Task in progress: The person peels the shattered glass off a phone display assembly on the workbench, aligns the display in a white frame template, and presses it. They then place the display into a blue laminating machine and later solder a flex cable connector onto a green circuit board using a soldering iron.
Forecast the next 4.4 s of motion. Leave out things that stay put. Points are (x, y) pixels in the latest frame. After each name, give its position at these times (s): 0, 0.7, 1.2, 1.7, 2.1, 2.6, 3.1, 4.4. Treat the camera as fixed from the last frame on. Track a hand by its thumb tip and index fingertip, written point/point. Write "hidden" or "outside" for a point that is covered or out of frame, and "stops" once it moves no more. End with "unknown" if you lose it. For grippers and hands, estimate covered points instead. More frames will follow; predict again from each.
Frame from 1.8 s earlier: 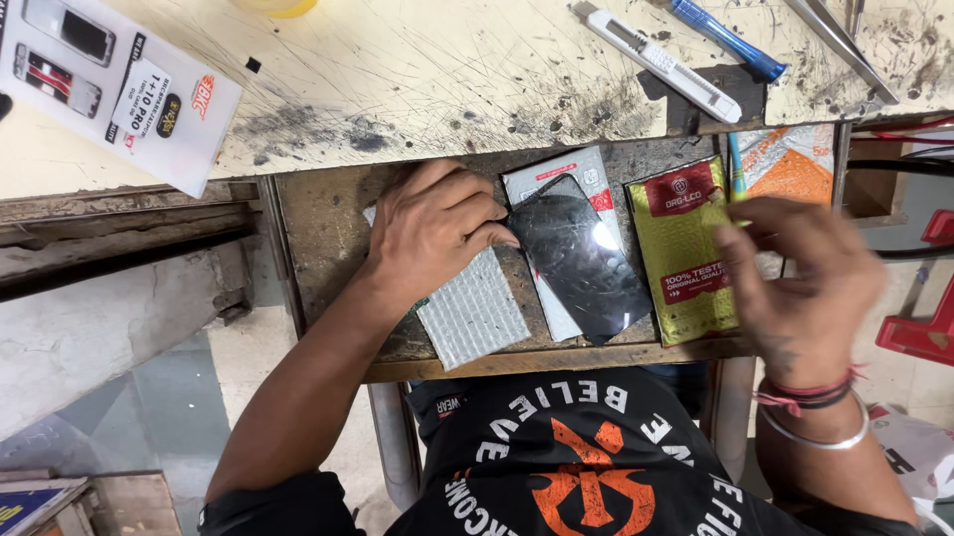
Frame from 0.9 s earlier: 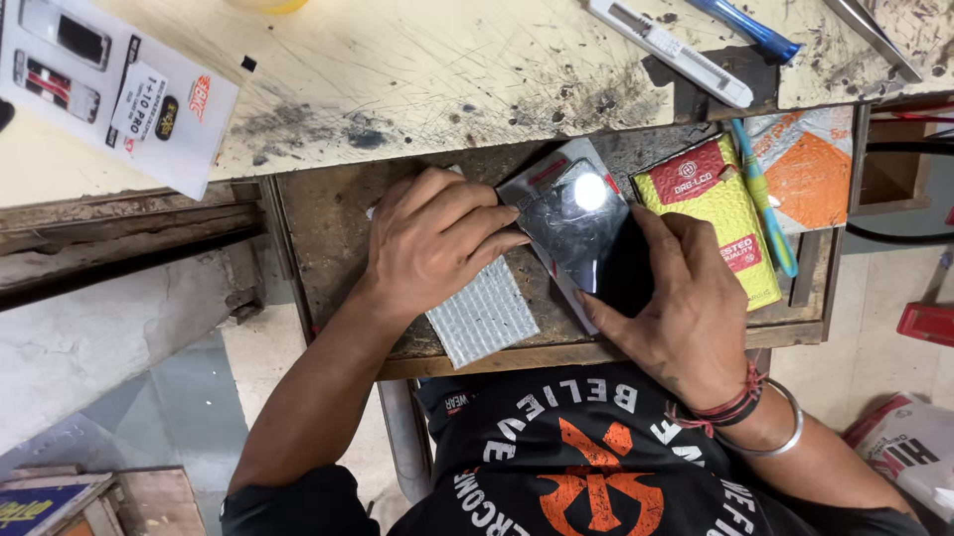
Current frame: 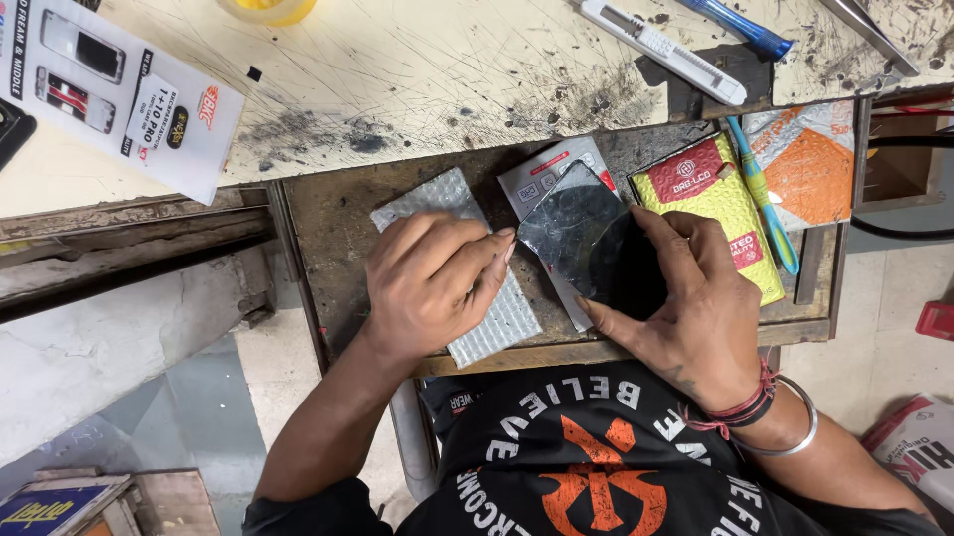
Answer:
small yellow cutting-wire tool: hidden (463, 304) (456, 316) (448, 327) (449, 338) (444, 351) (440, 368) (478, 388)
left hand: (505, 249)/(499, 242) (497, 261)/(484, 265) (491, 270)/(475, 275) (481, 283)/(467, 291) (480, 292)/(467, 301) (478, 306)/(464, 312) (474, 321)/(460, 327) (508, 344)/(498, 345)

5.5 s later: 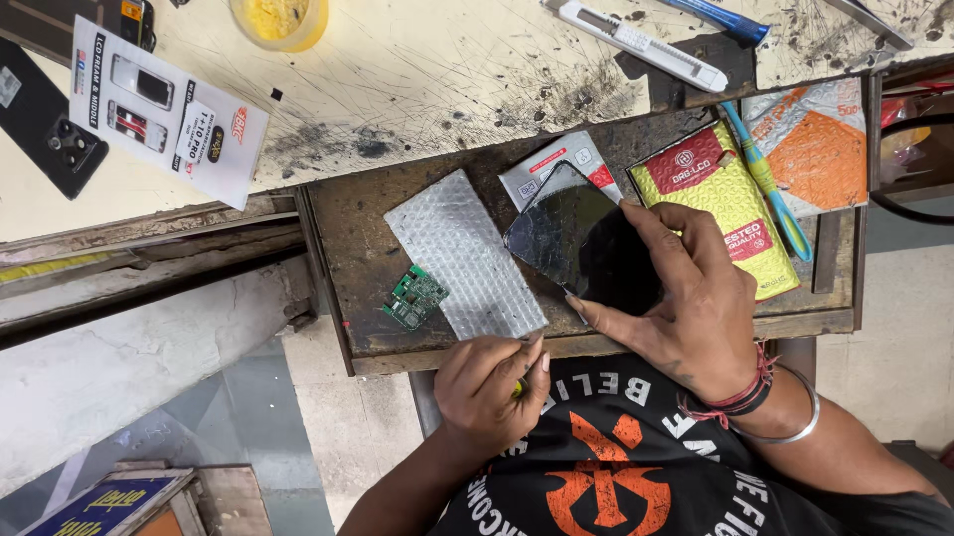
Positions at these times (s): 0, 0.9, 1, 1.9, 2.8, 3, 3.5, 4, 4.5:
cracked black phone display: (589, 246) (585, 238) (584, 238) (585, 223) (577, 193) (580, 185) (596, 153) (581, 148) (588, 133)
small yellow cutting-wire tool: (517, 389) (521, 398) (521, 398) (528, 403) (535, 404) (534, 403) (516, 403) hidden hidden
left hand: (545, 351)/(537, 340) (548, 365)/(541, 349) (550, 366)/(543, 350) (559, 373)/(553, 358) (569, 380)/(563, 363) (567, 383)/(563, 364) (554, 374)/(538, 376) (538, 381)/(529, 382) (537, 387)/(527, 384)
right hand: (581, 308)/(630, 206) (579, 299)/(628, 199) (579, 298)/(628, 198) (575, 287)/(628, 184) (558, 268)/(631, 153) (564, 263)/(637, 147) (567, 239)/(660, 128) (554, 237)/(649, 120) (557, 226)/(656, 110)

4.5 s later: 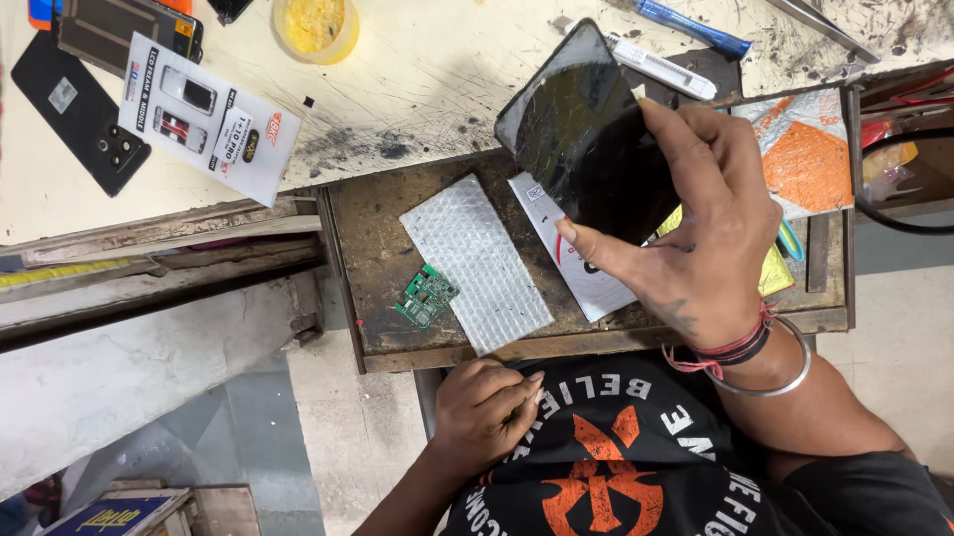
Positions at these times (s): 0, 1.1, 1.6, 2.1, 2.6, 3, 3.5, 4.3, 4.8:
cracked black phone display: (590, 137) (602, 96) (595, 88) (600, 80) (619, 64) (658, 59) (582, 234) (585, 232) (627, 231)
small yellow cutting-wire tool: hidden hidden hidden hidden hidden (459, 418) (451, 408) (547, 317) (546, 328)
left hand: (542, 392)/(532, 388) (536, 389)/(526, 387) (536, 389)/(525, 391) (530, 390)/(523, 386) (516, 386)/(509, 390) (486, 393)/(482, 390) (480, 375)/(476, 370) (588, 314)/(602, 255) (578, 331)/(586, 259)
right hand: (562, 225)/(652, 116) (568, 193)/(668, 73) (561, 186)/(654, 61) (565, 175)/(671, 46) (569, 163)/(683, 34) (610, 151)/(712, 23) (576, 286)/(627, 202) (593, 303)/(615, 214) (613, 295)/(640, 195)

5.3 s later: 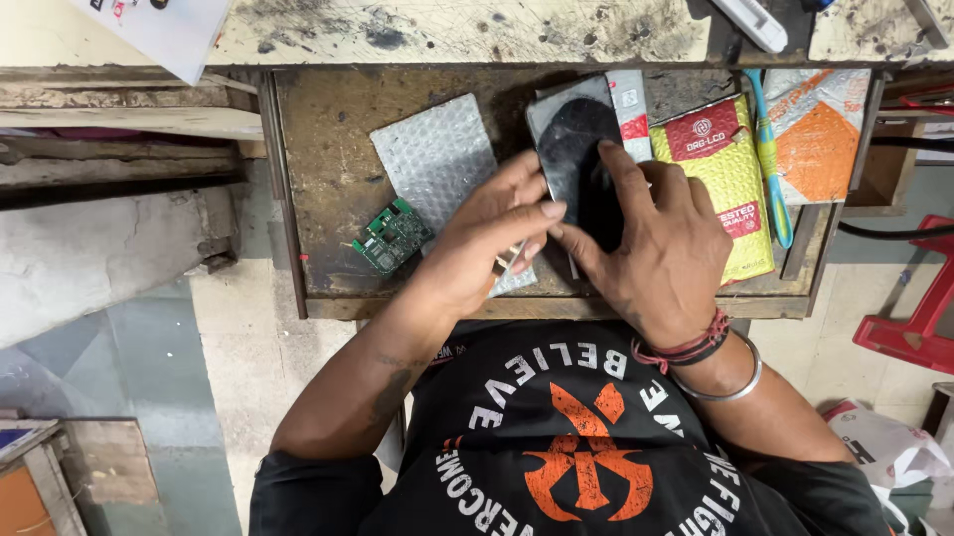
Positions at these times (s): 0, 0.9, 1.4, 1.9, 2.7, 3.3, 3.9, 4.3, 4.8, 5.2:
cracked black phone display: (581, 167) (550, 183) (539, 194) (559, 202) (568, 200) stops
white and red LCD packet: (599, 171) (589, 175) (569, 193) stops
yellow and red padded LCD pouch: (713, 188) (704, 190) (691, 198) (703, 198) stops
small green circuit board: (392, 235) (386, 219) stops
left hand: (553, 210)/(569, 161) (480, 290)/(481, 203) (506, 309)/(507, 214) (508, 302)/(490, 200) (520, 306)/(501, 247) (586, 372)/(580, 365) (594, 493)/outside (540, 401)/(516, 419) (482, 317)/(460, 305) (503, 326)/(481, 310)
right hand: (553, 225)/(612, 140) (575, 271)/(616, 195) (542, 285)/(582, 234) (582, 255)/(594, 254) (584, 284)/(620, 233) (568, 353)/(550, 337) (598, 426)/(566, 399) (704, 442)/(671, 423) (878, 312)/(837, 318) outside/(951, 327)

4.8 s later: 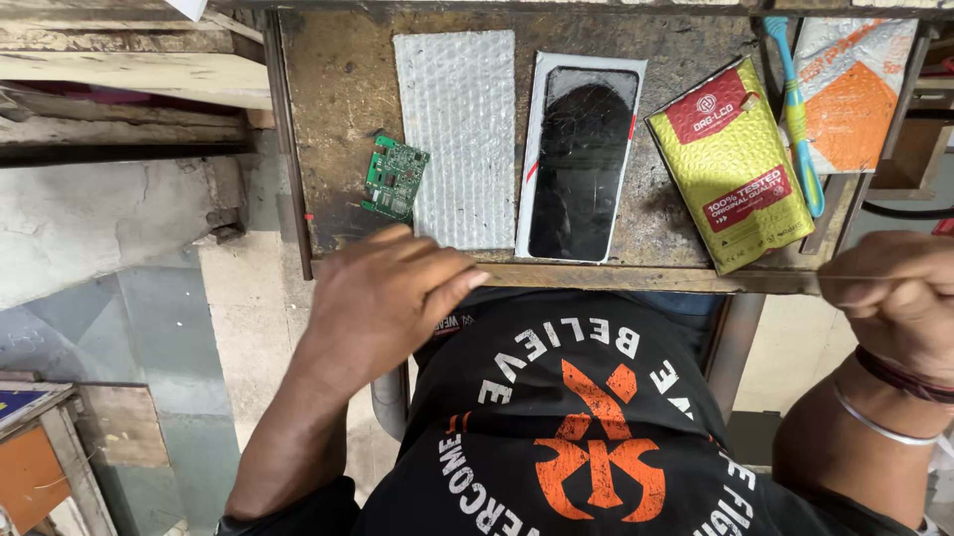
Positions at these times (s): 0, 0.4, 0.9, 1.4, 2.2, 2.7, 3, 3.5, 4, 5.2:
left hand: (489, 286)/(467, 274) (509, 296)/(488, 280) (511, 319)/(483, 265) (529, 287)/(539, 241) (544, 293)/(542, 124) (528, 287)/(553, 108) (527, 286)/(558, 105) (527, 287)/(540, 111) (530, 286)/(525, 96) (528, 285)/(525, 110)
right hand: (900, 293)/(855, 299) outside (739, 266)/(750, 264) (825, 191)/(816, 175) (631, 173)/(597, 93) (649, 177)/(612, 102) (650, 176)/(608, 103) (639, 178)/(605, 82) (633, 174)/(603, 74) (632, 174)/(603, 85)

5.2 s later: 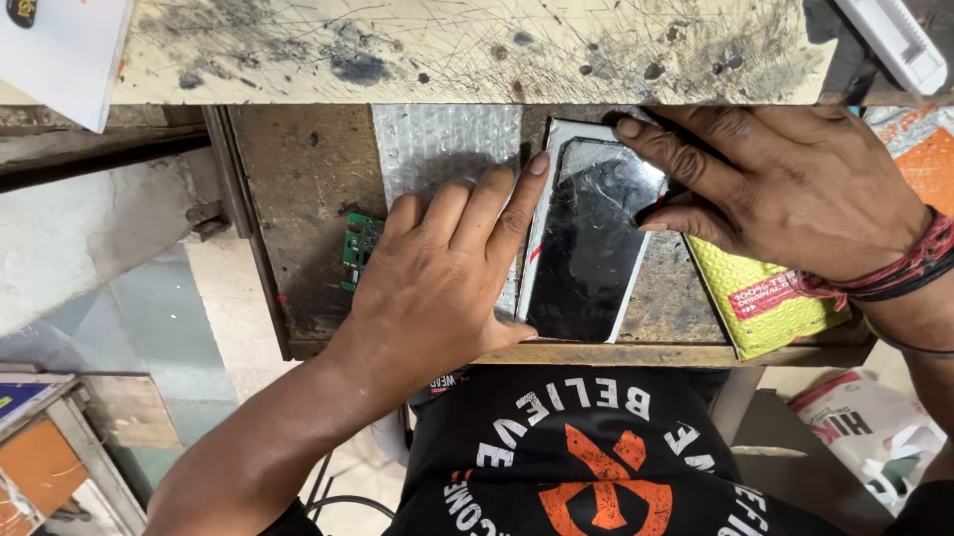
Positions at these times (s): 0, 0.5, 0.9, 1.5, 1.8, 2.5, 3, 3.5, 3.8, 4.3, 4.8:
left hand: (531, 344)/(530, 163) (531, 354)/(530, 164) (532, 358)/(522, 156) (530, 335)/(566, 138) (539, 328)/(551, 142) (538, 332)/(562, 149) (534, 331)/(552, 138) (534, 330)/(548, 135) stops
right hand: (651, 225)/(623, 129) (649, 230)/(625, 127) (641, 228)/(613, 117) (660, 234)/(658, 134) (658, 240)/(649, 132) (656, 237)/(630, 133) (654, 238)/(625, 126) stops

